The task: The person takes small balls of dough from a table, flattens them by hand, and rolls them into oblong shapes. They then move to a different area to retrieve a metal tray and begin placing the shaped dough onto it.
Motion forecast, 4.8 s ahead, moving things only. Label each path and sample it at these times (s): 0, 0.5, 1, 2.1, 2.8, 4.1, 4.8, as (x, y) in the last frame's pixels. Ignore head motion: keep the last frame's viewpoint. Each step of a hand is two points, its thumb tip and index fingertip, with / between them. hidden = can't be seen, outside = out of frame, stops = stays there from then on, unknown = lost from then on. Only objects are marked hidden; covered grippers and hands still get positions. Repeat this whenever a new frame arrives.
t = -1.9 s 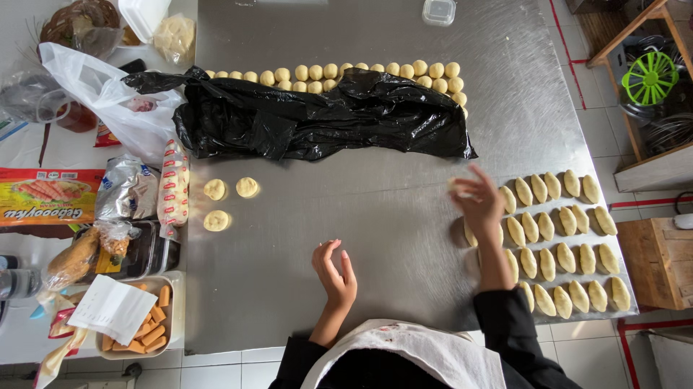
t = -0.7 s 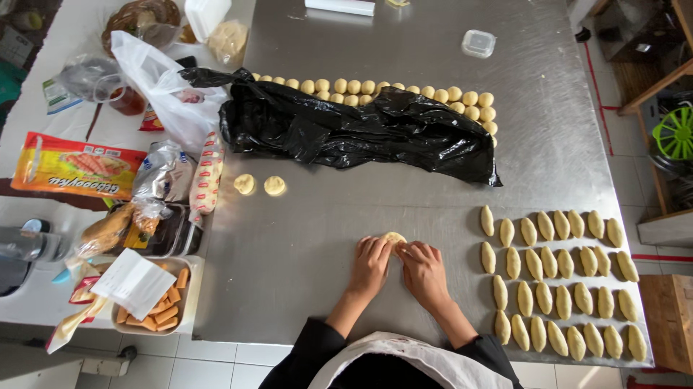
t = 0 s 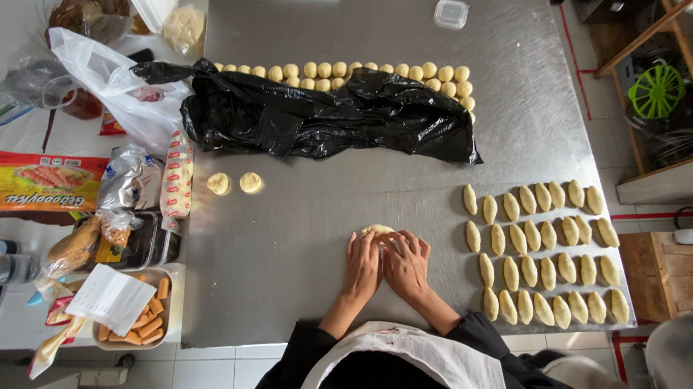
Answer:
pale dough piece: (377, 231) (380, 236) (377, 239) hidden (468, 290) stops
pale dough piece: (251, 183) (251, 183) (251, 183) (251, 183) (338, 210) (380, 234) (380, 244)
left hand: (378, 254)/(376, 236) (380, 262)/(379, 243) (378, 269)/(377, 250) (336, 233)/(328, 221) (336, 213)/(328, 205) (375, 241)/(374, 224) (381, 272)/(379, 249)
right hand: (386, 253)/(386, 236) (386, 262)/(383, 241) (384, 267)/(378, 248) (464, 289)/(465, 271) (400, 252)/(398, 233) (387, 238)/(386, 224) (389, 270)/(384, 248)

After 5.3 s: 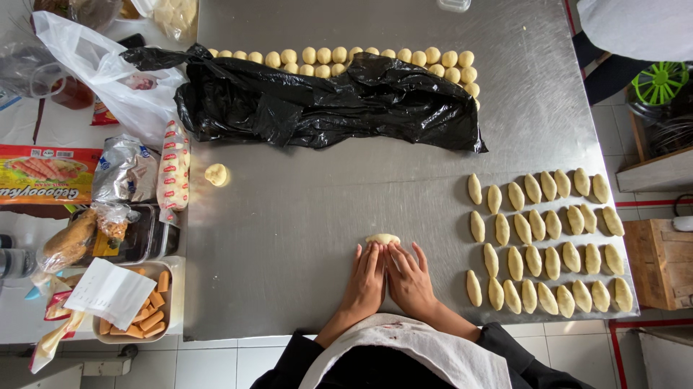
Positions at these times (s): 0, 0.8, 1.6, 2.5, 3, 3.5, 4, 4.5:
pale dough piece: (382, 240) (376, 271) (445, 241) stops
pale dough piece: (218, 174) (218, 174) (214, 155) (367, 234) (364, 235) (366, 243) stops
left hand: (383, 271)/(381, 246) (354, 261)/(353, 250) (216, 150)/(205, 141) (368, 257)/(366, 239) (368, 245)/(364, 232) (375, 271)/(369, 250) (378, 280)/(370, 256) (356, 266)/(355, 255)
right hand: (389, 270)/(385, 247) (377, 283)/(366, 257) (433, 234)/(435, 217) (385, 261)/(375, 243) (375, 246)/(370, 233) (379, 267)/(374, 246) (383, 274)/(375, 252) (375, 267)/(375, 235)

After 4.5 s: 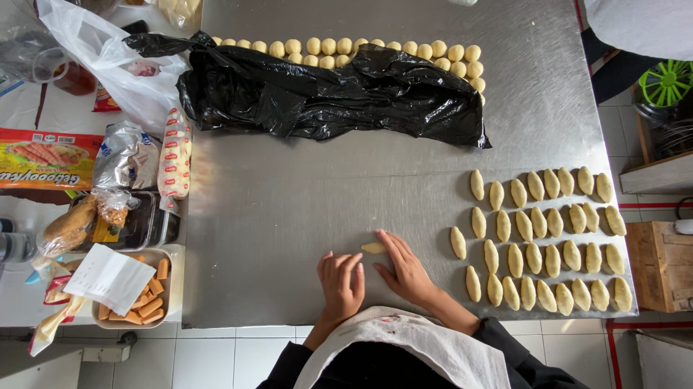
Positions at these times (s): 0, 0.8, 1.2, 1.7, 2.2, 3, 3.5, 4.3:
pale dough piece: (375, 247) (424, 222) (433, 229) (444, 239) stops
left hand: (360, 266)/(359, 255) (346, 267)/(346, 259) (355, 269)/(353, 257) (397, 297)/(405, 288) (364, 369)/(371, 373) outside outside outside
right hand: (378, 267)/(381, 235) (418, 229)/(424, 208) (433, 238)/(445, 211) (449, 320)/(467, 302) outside outside outside outside

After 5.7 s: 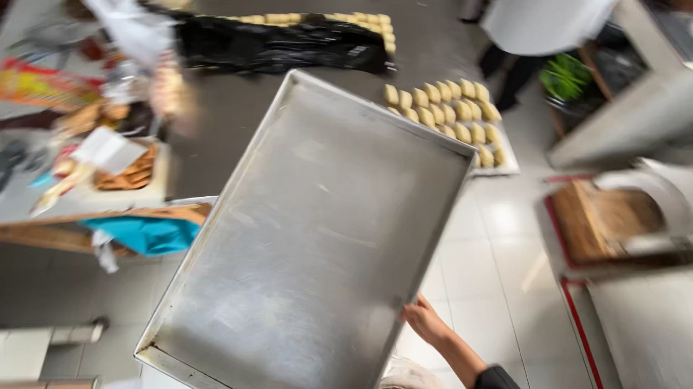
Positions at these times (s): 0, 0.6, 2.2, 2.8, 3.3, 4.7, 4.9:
pale dough piece: (390, 166) (390, 166) (318, 252) (312, 260) stops
pale dough piece: (380, 143) (380, 143) (380, 143) (289, 228) (278, 255) (271, 256) (271, 256)
pale dough piece: (371, 118) (371, 118) (371, 118) (371, 118) (371, 118) (251, 267) (250, 269)
metal baking tray: (309, 243) (259, 201) (237, 159) stops
left hand: (270, 361)/(283, 341) (266, 321)/(267, 301) (331, 279)/(320, 259) (276, 292)/(267, 287) (312, 276)/(301, 270) (266, 284)/(258, 273) (265, 278)/(257, 272)
right hand: (403, 311)/(398, 293) (362, 188)/(369, 190) (365, 177)/(365, 160) (319, 243)/(307, 230) (331, 187)/(322, 173) (361, 127)/(358, 112) (398, 108)/(397, 98)

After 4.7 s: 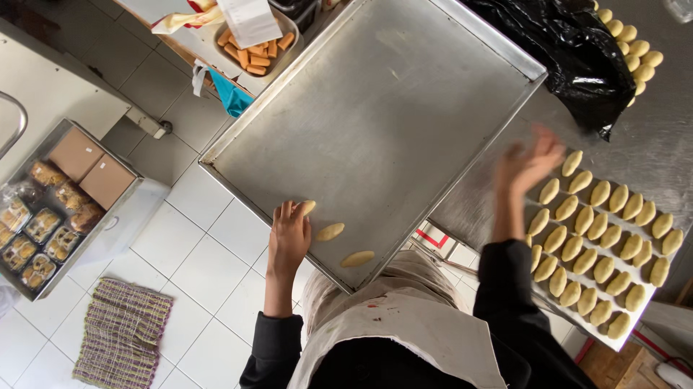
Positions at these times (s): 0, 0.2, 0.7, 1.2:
oblong dough piece: (572, 163) (578, 150) (287, 170) (286, 178)
left hand: (305, 218)/(306, 204) (309, 216)/(306, 205) (275, 205)/(271, 198) (303, 187)/(294, 170)
right hand: (512, 145)/(528, 129) (567, 153)/(577, 142) (306, 164)/(289, 149) (409, 172)/(410, 153)

